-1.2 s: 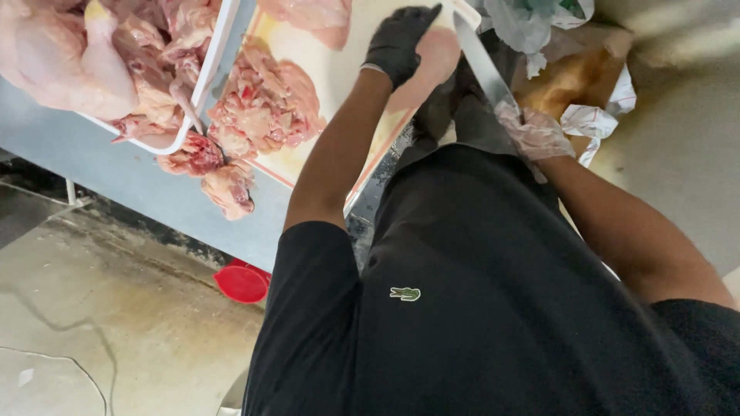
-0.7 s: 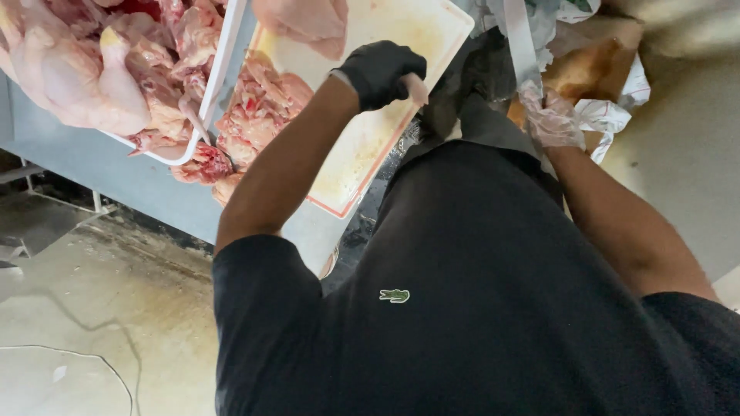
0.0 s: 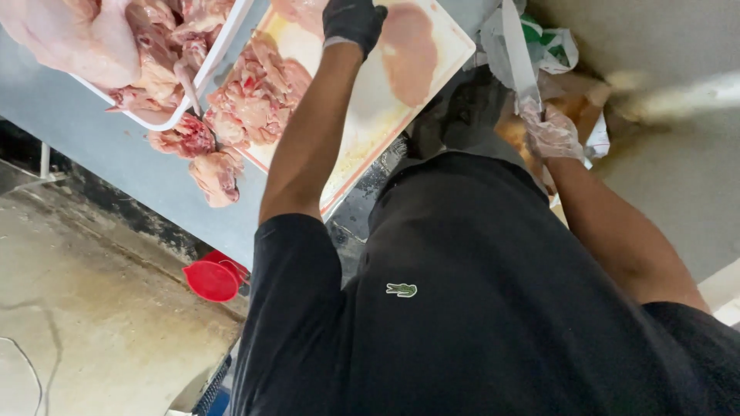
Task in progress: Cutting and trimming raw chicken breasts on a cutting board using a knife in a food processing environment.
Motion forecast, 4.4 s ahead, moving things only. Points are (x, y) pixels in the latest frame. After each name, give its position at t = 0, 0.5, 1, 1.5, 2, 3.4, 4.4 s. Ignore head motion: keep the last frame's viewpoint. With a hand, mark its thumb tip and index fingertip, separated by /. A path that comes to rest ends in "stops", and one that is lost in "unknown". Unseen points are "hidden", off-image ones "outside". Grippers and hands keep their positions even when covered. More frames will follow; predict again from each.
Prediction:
wooden-handled knife: (521, 67) (431, 80) (464, 134) (457, 113) (431, 120) outside outside
flat chicken breast fillet: (408, 53) (408, 53) (408, 53) (408, 53) (408, 53) outside outside
left hand: (397, 20)/(382, 10) (383, 58)/(385, 60) (365, 46)/(365, 40) (405, 100)/(409, 94) (256, 108)/(260, 90) outside outside
right hand: (525, 103)/(532, 119) (450, 109)/(466, 114) (488, 156)/(510, 157) (487, 137)/(512, 137) (468, 138)/(491, 135) outside outside

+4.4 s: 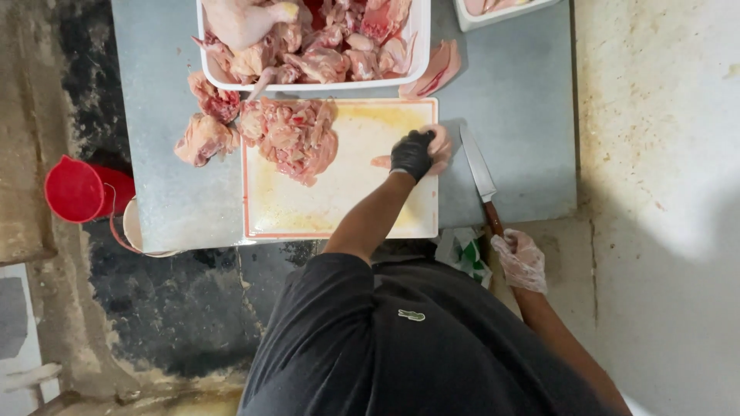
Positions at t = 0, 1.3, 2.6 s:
left hand: (439, 149)/(430, 124) outside outside
right hand: (495, 238)/(508, 234) (476, 244)/(486, 240) (481, 224)/(485, 215)

